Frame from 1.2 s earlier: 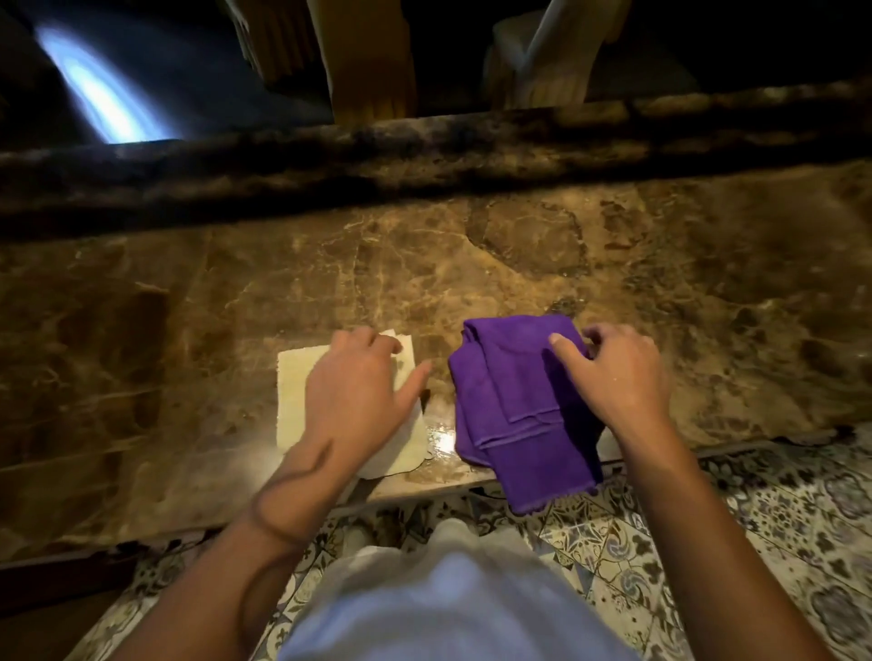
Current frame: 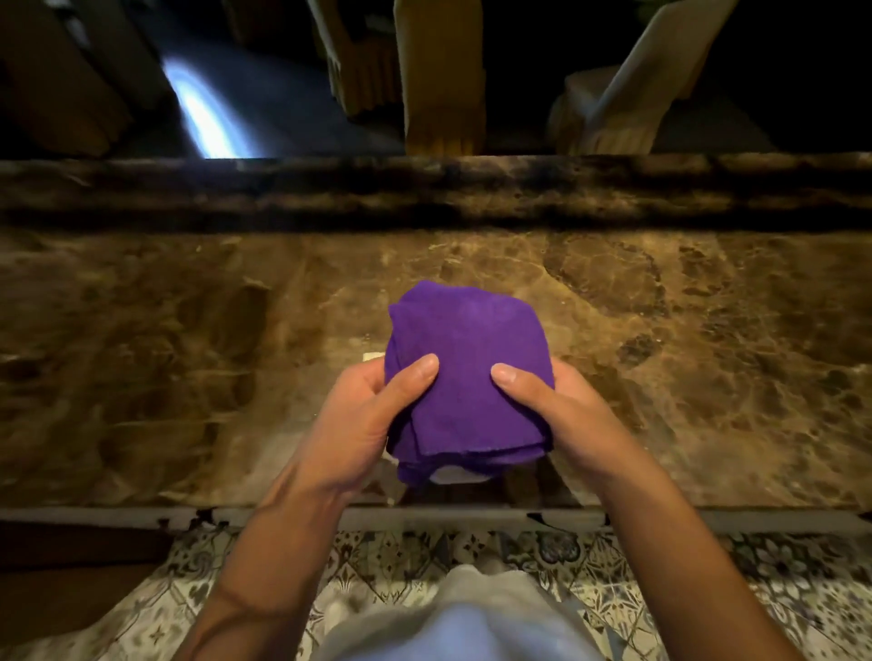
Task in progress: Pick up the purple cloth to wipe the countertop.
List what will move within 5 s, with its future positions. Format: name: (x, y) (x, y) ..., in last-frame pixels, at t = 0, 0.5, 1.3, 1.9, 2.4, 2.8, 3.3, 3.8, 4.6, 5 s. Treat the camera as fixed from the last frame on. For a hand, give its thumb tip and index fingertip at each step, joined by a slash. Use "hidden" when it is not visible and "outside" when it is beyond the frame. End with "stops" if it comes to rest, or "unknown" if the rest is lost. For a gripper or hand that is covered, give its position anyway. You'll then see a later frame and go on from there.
purple cloth: (467, 379) (124, 459) (52, 434) (126, 451) (185, 399) (208, 275) (92, 438) (148, 268) (58, 286) outside
left hand: (431, 362)/(457, 361) (76, 437)/(119, 430) outside/(27, 417) outside outside outside outside outside outside outside
right hand: (489, 367)/(477, 348) (123, 449)/(146, 426) (59, 425)/(65, 406) (63, 482)/(134, 450) (134, 398)/(183, 358) (154, 272)/(197, 247) (24, 479)/(86, 420) (91, 272)/(142, 248) (2, 297)/(30, 265) outside

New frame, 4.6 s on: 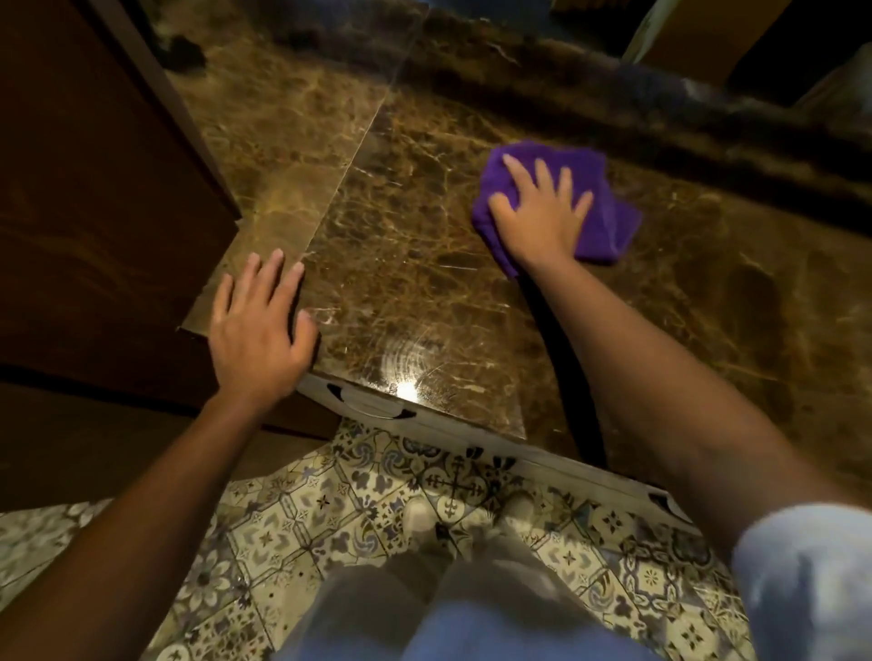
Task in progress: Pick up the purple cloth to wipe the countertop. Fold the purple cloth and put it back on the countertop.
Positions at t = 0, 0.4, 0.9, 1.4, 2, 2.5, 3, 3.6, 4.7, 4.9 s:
purple cloth: (552, 204) (417, 295) (802, 471) (651, 438) outside outside outside outside outside outside
left hand: (301, 305)/(289, 261) (303, 307)/(290, 261) (367, 342)/(361, 304) (400, 353)/(393, 322) outside outside outside outside outside outside
right hand: (494, 200)/(510, 166) (382, 330)/(366, 298) (742, 446)/(758, 407) (615, 431)/(609, 409) outside outside outside outside outside outside

